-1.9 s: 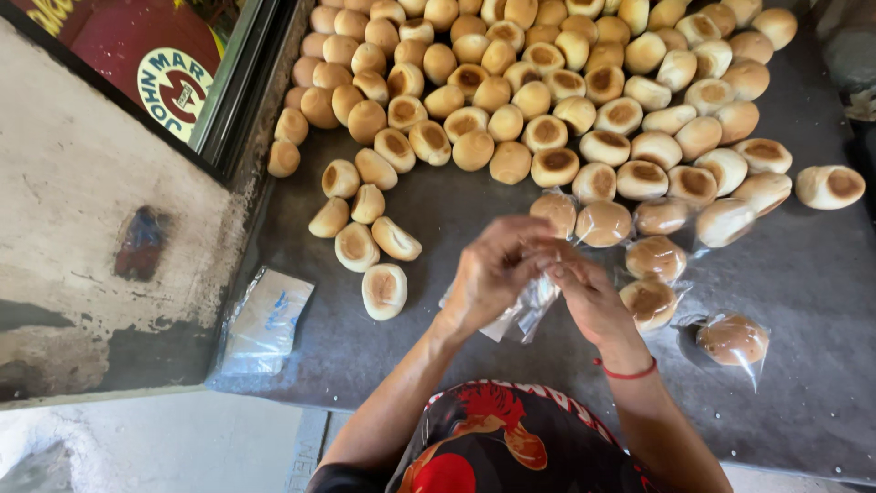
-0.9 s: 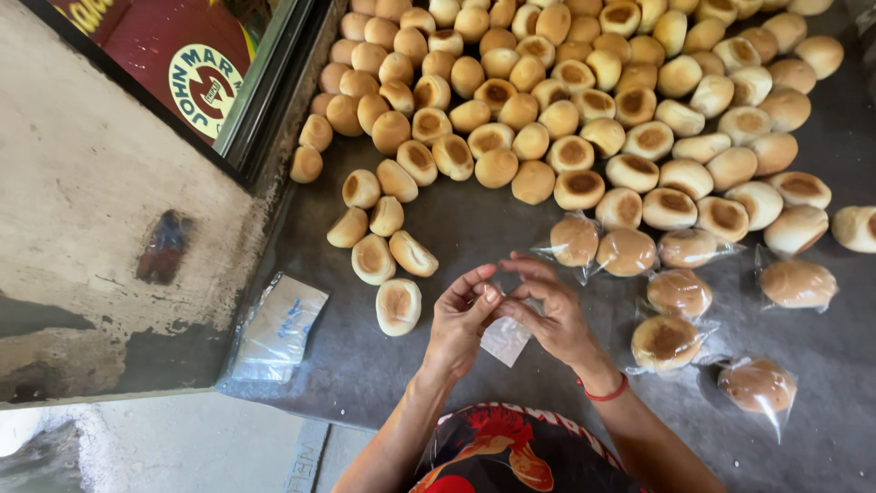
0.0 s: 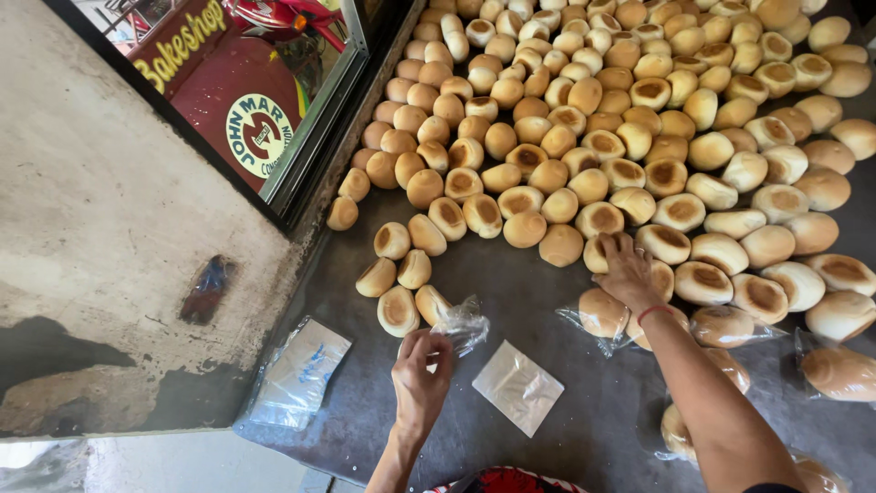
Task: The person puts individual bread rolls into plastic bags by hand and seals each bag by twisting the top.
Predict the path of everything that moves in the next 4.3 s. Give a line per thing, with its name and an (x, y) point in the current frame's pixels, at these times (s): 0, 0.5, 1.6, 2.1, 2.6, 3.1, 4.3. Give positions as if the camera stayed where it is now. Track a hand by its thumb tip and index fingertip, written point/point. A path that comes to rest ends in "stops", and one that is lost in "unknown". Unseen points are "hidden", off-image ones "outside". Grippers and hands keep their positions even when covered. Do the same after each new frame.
bunch of clear plastic bags: (461, 327) (495, 354) (529, 392) (530, 400) (531, 408) hidden hidden
golden bread roll: (600, 219) (595, 277) (551, 399) (561, 416) (571, 432) (596, 466) (556, 427)
bread roll with browned base: (601, 253) (594, 293) (554, 303) stops
left hand: (447, 345)/(447, 341) (487, 362)/(492, 346) (518, 408)/(528, 356) (533, 427)/(554, 373) (543, 374)/(542, 368) (552, 403)/(549, 391) (549, 390)/(545, 388)
right hand: (594, 278)/(602, 235) (584, 300)/(603, 279) (533, 412)/(550, 365) (538, 404)/(550, 376) (593, 379)/(591, 381) (621, 412)/(608, 418) (559, 395)/(557, 384)

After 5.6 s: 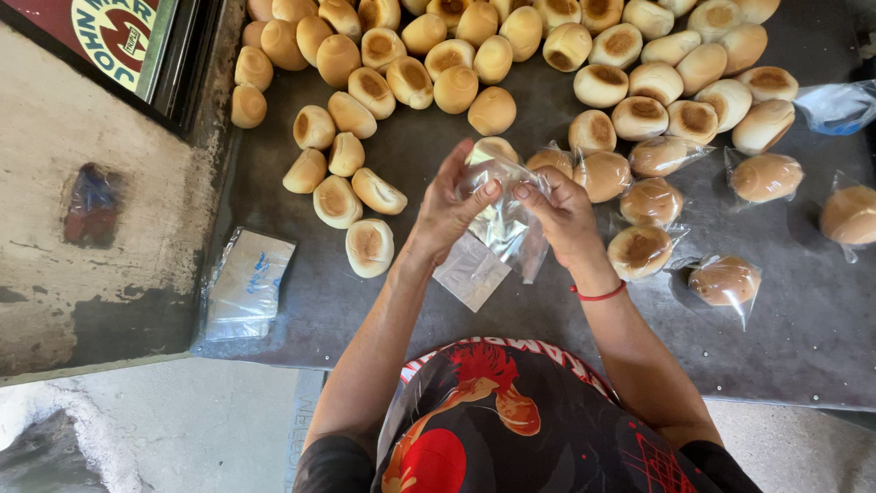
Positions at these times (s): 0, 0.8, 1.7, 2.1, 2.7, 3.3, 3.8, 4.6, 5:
bunch of clear plastic bags: (504, 212) (489, 230) (422, 219) (408, 235) (487, 235) (479, 273) (475, 285) (466, 311) (440, 235)
bread roll with browned base: (493, 155) (493, 155) (492, 161) (474, 203) (501, 231) (515, 245) (488, 261) (520, 344) (517, 249)
left hand: (492, 180)/(476, 143) (476, 206)/(478, 196) (410, 230)/(418, 223) (434, 256)/(422, 222) (478, 249)/(487, 187) (499, 272)/(493, 211) (468, 277)/(481, 226) (497, 285)/(498, 280) (487, 245)/(484, 241)
right hand: (519, 189)/(518, 186) (532, 205)/(523, 204) (488, 195)/(495, 144) (481, 210)/(482, 176) (502, 258)/(494, 215) (503, 261)/(529, 208) (491, 290)/(489, 244) (542, 286)/(549, 287) (519, 269)/(521, 270)

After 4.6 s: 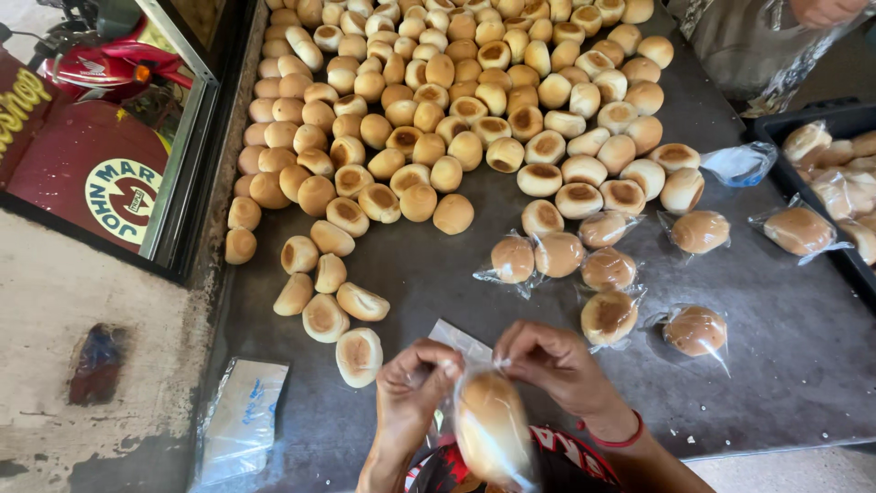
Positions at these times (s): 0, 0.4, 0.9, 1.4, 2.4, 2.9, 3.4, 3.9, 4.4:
bunch of clear plastic bags: (441, 404) (411, 335) (414, 351) (442, 395) (465, 314) (480, 297) (465, 311) (459, 331) (423, 326)
bread roll with browned base: (493, 427) (481, 336) (486, 378) (471, 364) (665, 245) stops
left hand: (465, 373)/(465, 368) (455, 337)/(452, 333) (477, 365)/(474, 355) (461, 338)/(466, 336) (484, 307)/(477, 303) (489, 276)/(482, 270) (452, 280)/(457, 274) (458, 296)/(452, 288) (413, 305)/(409, 294)
right hand: (506, 367)/(512, 366) (489, 354)/(491, 354) (484, 341)/(477, 336) (469, 344)/(467, 329) (488, 325)/(481, 315) (506, 276)/(509, 273) (516, 264)/(518, 266) (491, 286)/(509, 263) (489, 250)/(505, 227)

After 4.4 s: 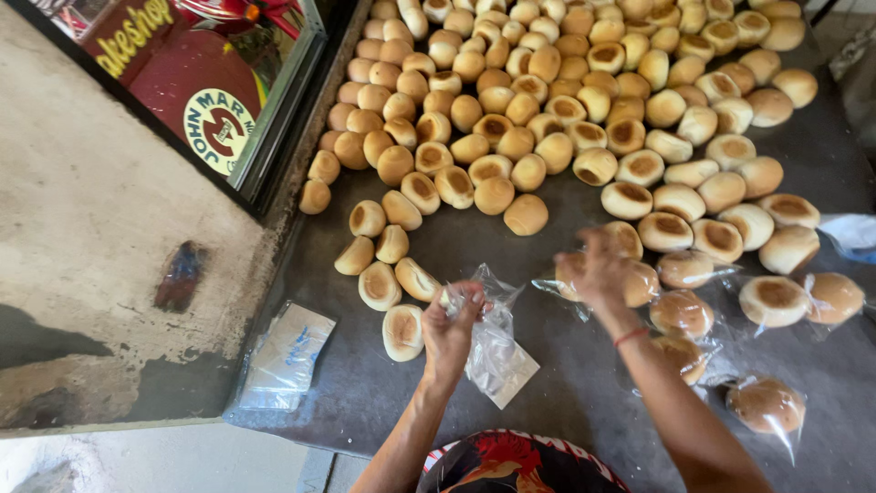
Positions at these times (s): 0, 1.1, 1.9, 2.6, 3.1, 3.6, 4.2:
bunch of clear plastic bags: (483, 318) (500, 348) (475, 397) (510, 403) (483, 420) (509, 346) (500, 355)
golden bread roll: (621, 241) (553, 311) (526, 367) (579, 351) (551, 401) (533, 360) (548, 334)
left hand: (477, 294)/(476, 283) (514, 329)/(518, 292) (511, 364)/(526, 345) (536, 339)/(539, 338) (533, 367)/(543, 362) (528, 336)/(529, 324) (531, 291)/(521, 283)
right hand: (560, 257)/(583, 237) (540, 328)/(570, 276) (562, 381)/(567, 381) (601, 363)/(597, 342) (547, 350)/(541, 342) (541, 343)/(535, 323) (600, 321)/(601, 321)

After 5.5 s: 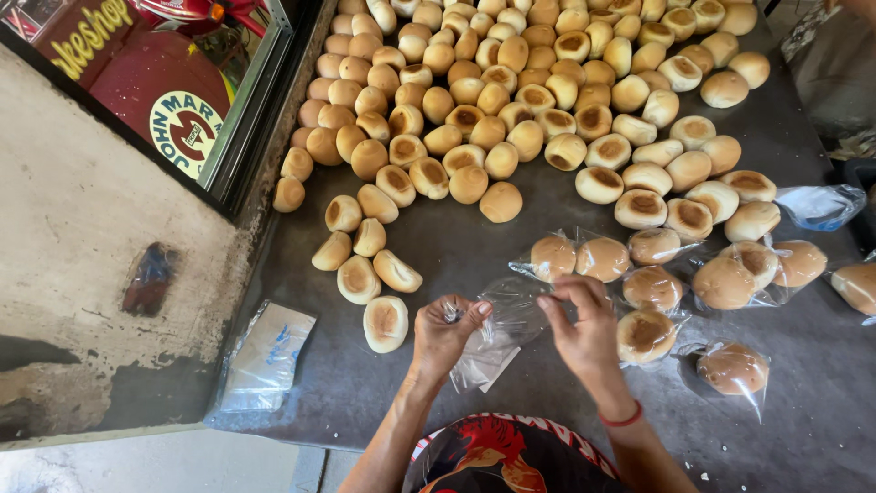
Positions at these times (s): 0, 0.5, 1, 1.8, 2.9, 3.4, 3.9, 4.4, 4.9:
bunch of clear plastic bags: (495, 329) (453, 321) (395, 278) (469, 340) (460, 327) (470, 337) (459, 377) (479, 372) (463, 345)
round golden bread roll: (501, 203) (501, 203) (501, 217) (490, 295) (496, 291) (507, 344) (515, 375) (493, 340) (515, 326)
left hand: (489, 309)/(486, 316) (435, 296)/(439, 297) (405, 325)/(425, 307) (468, 322)/(467, 276) (475, 311)/(476, 302) (476, 313)/(486, 288) (495, 347)/(496, 338) (495, 319)/(498, 318) (473, 291)/(469, 288)
right hand: (543, 296)/(554, 292) (483, 257)/(490, 239) (498, 212)/(505, 200) (484, 312)/(505, 276) (538, 308)/(531, 300) (533, 313)/(530, 310) (507, 323)/(500, 318) (502, 330)/(499, 310) (563, 305)/(564, 305)

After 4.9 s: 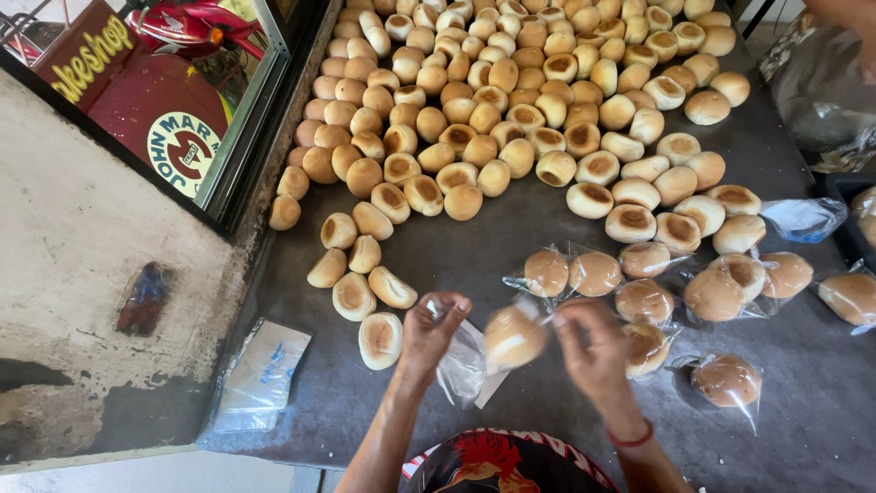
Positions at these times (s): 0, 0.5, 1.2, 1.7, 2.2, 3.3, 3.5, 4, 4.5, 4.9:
bunch of clear plastic bags: (461, 359) (507, 360) (462, 383) (330, 377) (386, 349) (451, 343) (459, 351) (481, 376) (476, 359) (465, 396)
round golden bread roll: (513, 337) (686, 276) stops
pale oval bread roll: (381, 341) (381, 341) (381, 341) (372, 345) (411, 348) (465, 340) (472, 354) (510, 300) (489, 313) (513, 395)
left hand: (470, 304)/(466, 301) (516, 332)/(511, 324) (453, 338)/(448, 324) (303, 369)/(301, 354) (378, 334)/(366, 312) (450, 351)/(458, 305) (449, 353)/(465, 328) (474, 338)/(476, 339) (477, 329)/(471, 331) (498, 360)/(500, 362)
right hand: (560, 317)/(560, 316) (516, 353)/(508, 333) (459, 348)/(472, 333) (364, 363)/(363, 330) (411, 360)/(403, 323) (477, 359)/(465, 335) (489, 360)/(493, 346) (532, 342)/(526, 331) (500, 345)/(499, 343) (505, 343)/(497, 340)

